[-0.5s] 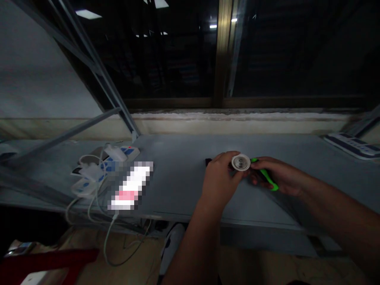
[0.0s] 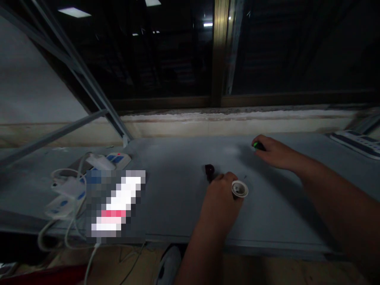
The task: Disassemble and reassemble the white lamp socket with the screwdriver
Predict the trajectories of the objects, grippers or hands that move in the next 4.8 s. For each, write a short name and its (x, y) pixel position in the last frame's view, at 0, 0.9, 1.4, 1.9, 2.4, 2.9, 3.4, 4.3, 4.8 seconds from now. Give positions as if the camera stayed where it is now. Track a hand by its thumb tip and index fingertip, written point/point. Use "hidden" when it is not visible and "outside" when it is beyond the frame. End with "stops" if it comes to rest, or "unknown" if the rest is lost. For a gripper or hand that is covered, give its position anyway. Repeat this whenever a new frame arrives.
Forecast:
green and black screwdriver: (259, 146) (251, 158) hidden hidden hidden hidden hidden hidden hidden
black socket core: (209, 170) (218, 170) (231, 156) (235, 157) (235, 157) (235, 158) (234, 155) (225, 160) (224, 160)
left hand: (238, 195)/(240, 188) (218, 172)/(218, 167) (234, 164)/(233, 151) (236, 164)/(234, 153) (237, 166)/(236, 152) (237, 168)/(232, 157) (232, 161)/(232, 150) (228, 167)/(228, 163) (228, 167)/(228, 163)
right hand: (256, 152)/(252, 149) (245, 162)/(242, 153) (237, 161)/(235, 148) (239, 163)/(238, 154) (237, 163)/(240, 155) (236, 165)/(240, 157) (236, 162)/(241, 152) (242, 165)/(240, 160) (243, 162)/(242, 157)

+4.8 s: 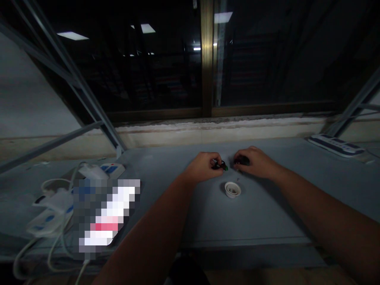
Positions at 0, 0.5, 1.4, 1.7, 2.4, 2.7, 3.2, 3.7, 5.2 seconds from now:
black socket core: (218, 165) (211, 164) (213, 160) (212, 157) (212, 150) (213, 150) (203, 147) (209, 149) (222, 156)
left hand: (222, 171)/(221, 167) (212, 169)/(216, 161) (212, 166)/(217, 156) (212, 163)/(217, 157) (211, 151)/(208, 144) (211, 150)/(210, 145) (203, 151)/(202, 143) (209, 154)/(208, 145) (224, 160)/(226, 152)
right hand: (236, 166)/(234, 162) (240, 166)/(238, 161) (228, 171)/(222, 167) (232, 168)/(228, 164) (220, 178)/(218, 179) (221, 174)/(221, 175) (232, 167)/(227, 167) (233, 173)/(230, 173) (228, 156)/(230, 159)

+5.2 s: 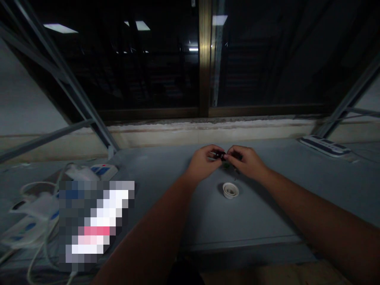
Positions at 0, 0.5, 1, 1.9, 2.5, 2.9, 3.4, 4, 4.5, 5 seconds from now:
black socket core: (220, 156) (210, 156) (215, 160) (218, 157) (220, 156) (220, 157) (221, 158) (221, 161) (216, 156) (220, 154)
small green switch piece: (226, 165) (224, 162) (229, 152) (225, 152) (225, 150) (223, 153) hidden hidden hidden hidden
left hand: (222, 160)/(224, 152) (209, 153)/(209, 145) (218, 157)/(218, 151) (222, 160)/(223, 154) (224, 165)/(224, 154) (224, 158)/(223, 154) (225, 160)/(223, 154) (227, 155)/(219, 155) (214, 150)/(209, 145) (216, 153)/(218, 149)
right hand: (226, 156)/(228, 159) (227, 166)/(223, 162) (228, 158)/(226, 150) (226, 156)/(223, 154) (226, 154)/(224, 150) (226, 155)/(223, 153) (225, 156)/(223, 155) (227, 153)/(225, 156) (237, 171)/(235, 172) (233, 161)/(232, 161)

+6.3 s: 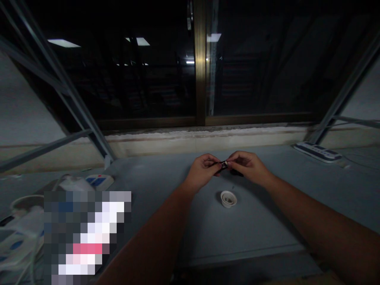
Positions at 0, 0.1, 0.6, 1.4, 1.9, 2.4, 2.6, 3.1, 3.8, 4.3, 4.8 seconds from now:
black socket core: (223, 166) (223, 165) (223, 165) (223, 167) (216, 163) (224, 163) (223, 166) (225, 166) (219, 164) (199, 155) (206, 160)
left hand: (226, 164)/(220, 163) (226, 165)/(219, 164) (227, 165)/(220, 163) (226, 165)/(224, 163) (216, 162)/(216, 160) (218, 164)/(222, 159) (220, 162)/(225, 161) (229, 168)/(226, 164) (226, 170)/(226, 161) (206, 154)/(201, 154) (204, 153)/(207, 150)
right hand: (228, 164)/(228, 163) (228, 164)/(228, 163) (228, 165)/(228, 164) (227, 164)/(229, 163) (237, 175)/(230, 172) (230, 169)/(227, 159) (227, 172)/(221, 163) (225, 173)/(220, 163) (228, 167)/(226, 166) (241, 164)/(237, 160) (234, 186)/(233, 189)

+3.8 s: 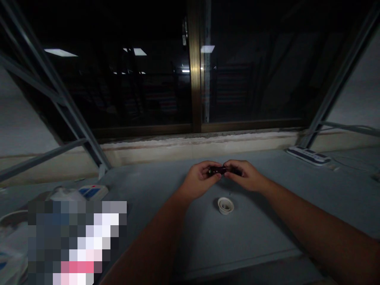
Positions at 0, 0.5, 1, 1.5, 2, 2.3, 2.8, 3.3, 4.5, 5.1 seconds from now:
black socket core: (216, 170) (196, 162) (203, 167) (217, 166) (219, 168) (219, 167) (218, 166) (219, 164) (218, 164) (224, 172)
left hand: (223, 177)/(222, 167) (203, 161)/(198, 161) (201, 159)/(204, 157) (214, 171)/(213, 159) (220, 170)/(222, 164) (219, 170)/(222, 166) (222, 172)/(217, 163) (222, 172)/(216, 159) (224, 173)/(215, 162) (221, 179)/(227, 173)
right hand: (225, 174)/(223, 173) (237, 170)/(234, 166) (231, 193)/(231, 196) (228, 170)/(229, 168) (225, 173)/(225, 170) (226, 173)/(224, 172) (225, 170)/(224, 168) (224, 168)/(225, 169) (224, 169)/(223, 172) (226, 170)/(226, 174)

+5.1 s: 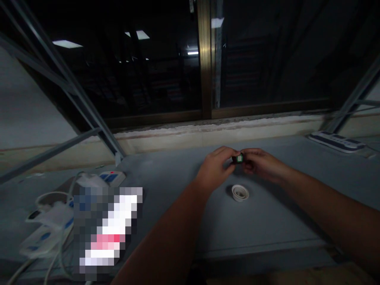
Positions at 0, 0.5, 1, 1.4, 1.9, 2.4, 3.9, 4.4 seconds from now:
green and black screwdriver: hidden (253, 156) (268, 129) (258, 135) (257, 138) (255, 140) (252, 142) (252, 141)
black socket core: (237, 159) (224, 156) (227, 163) (228, 167) (229, 169) stops
left hand: (234, 166)/(241, 159) (229, 160)/(232, 153) (231, 170)/(232, 162) (233, 175)/(234, 168) (234, 176)/(234, 170) stops
right hand: (239, 156)/(239, 161) (250, 159)/(248, 149) (273, 127)/(289, 106) (260, 136)/(271, 117) (257, 141)/(268, 120) (254, 145)/(265, 123) (250, 136)/(262, 128) (250, 135)/(262, 128)

